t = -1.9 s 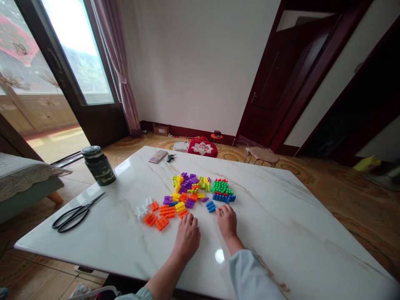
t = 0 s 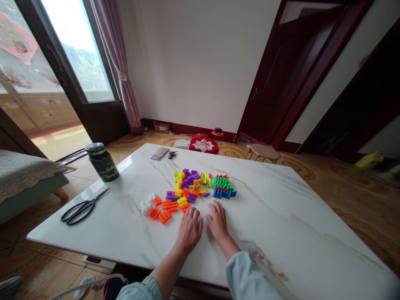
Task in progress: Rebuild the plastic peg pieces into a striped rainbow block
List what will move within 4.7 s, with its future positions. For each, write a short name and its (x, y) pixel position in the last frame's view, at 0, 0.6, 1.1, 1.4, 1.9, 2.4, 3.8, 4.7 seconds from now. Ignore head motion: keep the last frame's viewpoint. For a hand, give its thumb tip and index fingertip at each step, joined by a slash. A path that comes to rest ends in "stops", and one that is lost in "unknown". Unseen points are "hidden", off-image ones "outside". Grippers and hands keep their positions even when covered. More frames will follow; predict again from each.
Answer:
blue multi-peg piece: hidden (195, 224) (198, 222) (206, 218) (209, 215) (228, 203) hidden hidden
single blue peg: (175, 199) (175, 199) (175, 199) (175, 199) (175, 199) (175, 199) (175, 199) (185, 201)
left hand: (201, 219)/(201, 218) (186, 215)/(189, 207) (180, 208)/(183, 200) (187, 216)/(187, 206) (195, 219)/(196, 206) (194, 219)/(195, 207) (196, 219)/(195, 207) (180, 198)/(180, 196)
right hand: (210, 213)/(208, 204) (197, 227)/(193, 220) (201, 222)/(197, 219) (208, 220)/(206, 217) (213, 217)/(211, 213) (231, 208)/(231, 205) (210, 222)/(211, 209) (210, 221)/(211, 209)

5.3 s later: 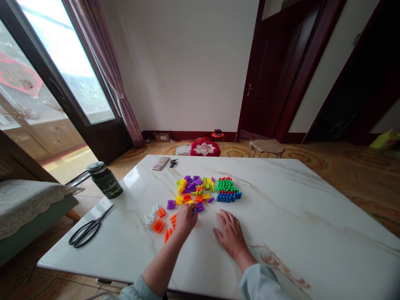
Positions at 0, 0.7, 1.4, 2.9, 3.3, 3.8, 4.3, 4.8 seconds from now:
single blue peg: (194, 211) (209, 228) stops
bunch of yellow peg pieces: (181, 185) (186, 184) (186, 184) (194, 225) (192, 227) (194, 223) (197, 223) (197, 222)
left hand: (195, 212)/(197, 208) (189, 181)/(185, 177) (188, 180)/(188, 183) (195, 213)/(197, 217) (196, 217)/(196, 219) (197, 214)/(197, 214) (198, 210)/(201, 211) (197, 209)/(201, 210)

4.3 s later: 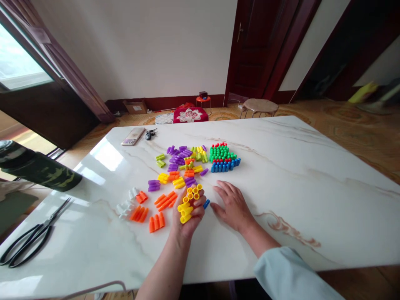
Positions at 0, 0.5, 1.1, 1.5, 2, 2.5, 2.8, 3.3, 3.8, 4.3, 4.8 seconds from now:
bunch of yellow peg pieces: (190, 203) (190, 201) (189, 185) hidden hidden hidden hidden hidden hidden hidden hidden
lime green peg pieces: (161, 160) (161, 160) (161, 160) (161, 160) (161, 160) (161, 160) (162, 155) (174, 174) (195, 204) stops
left hand: (189, 187)/(194, 188) (189, 186)/(194, 187) (196, 183)/(194, 179) (201, 174)/(197, 166) (204, 153)/(205, 146) (193, 152)/(193, 153) (168, 156)/(165, 150) (164, 160)/(166, 156) (197, 202)/(202, 202) (183, 215)/(181, 201) (176, 222)/(157, 204)
right hand: (214, 202)/(213, 187) (214, 202)/(214, 187) (214, 201)/(213, 187) (215, 201)/(213, 188) (216, 201)/(213, 187) (215, 201)/(213, 187) (215, 201)/(213, 186) (215, 200)/(213, 186) (215, 201)/(215, 185) (210, 200)/(206, 188) (198, 211)/(201, 191)

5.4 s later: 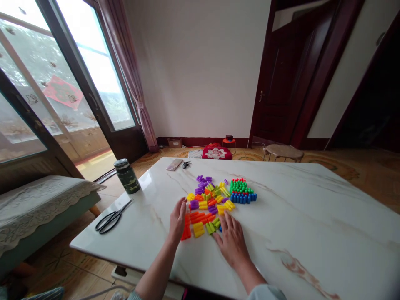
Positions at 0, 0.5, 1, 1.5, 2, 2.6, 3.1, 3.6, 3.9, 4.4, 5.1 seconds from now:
single blue peg: (223, 226) (223, 226) (223, 226) (223, 226) (223, 226) (222, 228) (241, 220) (259, 201) (256, 201) hidden hidden
white peg piece: hidden hidden hidden hidden (176, 218) (161, 239) stops
left hand: (184, 202)/(186, 198) (210, 178)/(203, 172) (210, 181)/(207, 176) (208, 186)/(208, 182) (208, 232)/(202, 211) stops
right hand: (215, 232)/(219, 215) (216, 233)/(219, 215) (216, 235)/(219, 216) (215, 232)/(219, 216) (215, 230)/(222, 212) (221, 228)/(220, 221) (240, 220)/(236, 216) (257, 204)/(256, 202) (256, 203)/(256, 199) (257, 208)/(252, 205) (239, 234)/(237, 219)

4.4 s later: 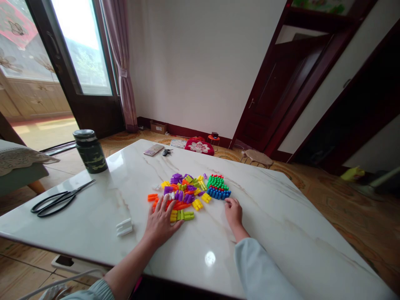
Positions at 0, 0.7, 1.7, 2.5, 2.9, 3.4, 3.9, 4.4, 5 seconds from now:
white peg piece: (124, 227) (124, 227) (186, 225) (186, 221) hidden hidden hidden hidden hidden
yellow peg piece: (198, 204) (198, 204) (198, 204) (198, 204) (193, 207) (190, 212) (192, 212) stops
yellow peg piece: (206, 197) (206, 197) (206, 197) (207, 198) (199, 202) (191, 208) (192, 212) (214, 210) (213, 205)
left hand: (180, 219)/(176, 201) (180, 220)/(175, 201) (187, 232)/(192, 221) (188, 228)/(193, 216) (190, 226)/(190, 220) (187, 224)/(191, 211) (187, 224)/(191, 213) (187, 224)/(190, 218) (187, 224)/(190, 218)
right hand: (229, 204)/(225, 201) (208, 226)/(209, 212) (207, 226)/(209, 212) (209, 209)/(208, 202) (201, 208)/(198, 202) (193, 215)/(190, 207) (193, 216)/(189, 212) (212, 211)/(213, 209) (213, 207)/(214, 210)

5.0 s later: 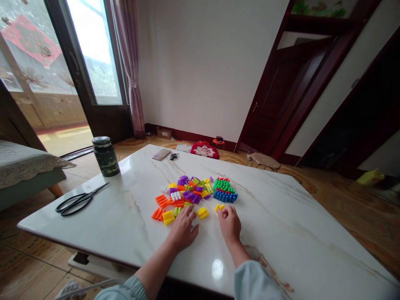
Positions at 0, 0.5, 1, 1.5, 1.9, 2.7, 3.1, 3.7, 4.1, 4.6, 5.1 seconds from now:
yellow peg piece: (202, 213) (202, 213) (202, 213) (202, 213) (203, 213) (218, 219) (226, 203) stops
yellow peg piece: (220, 208) (216, 199) stops
left hand: (195, 226)/(198, 220) (195, 226)/(198, 219) (195, 226)/(197, 219) (195, 225)/(198, 218) (197, 225)/(202, 210) (197, 225)/(201, 219) (197, 225)/(201, 219) (196, 225)/(201, 219) (198, 226)/(202, 219) (196, 182)/(198, 176) (205, 189)/(212, 184)
right hand: (219, 210)/(221, 212) (213, 212)/(211, 205) (214, 212)/(211, 205) (213, 215)/(211, 206) (209, 222)/(205, 207) (214, 222)/(215, 214) (226, 204)/(226, 201) (222, 211)/(220, 205) (214, 222)/(217, 209) stops

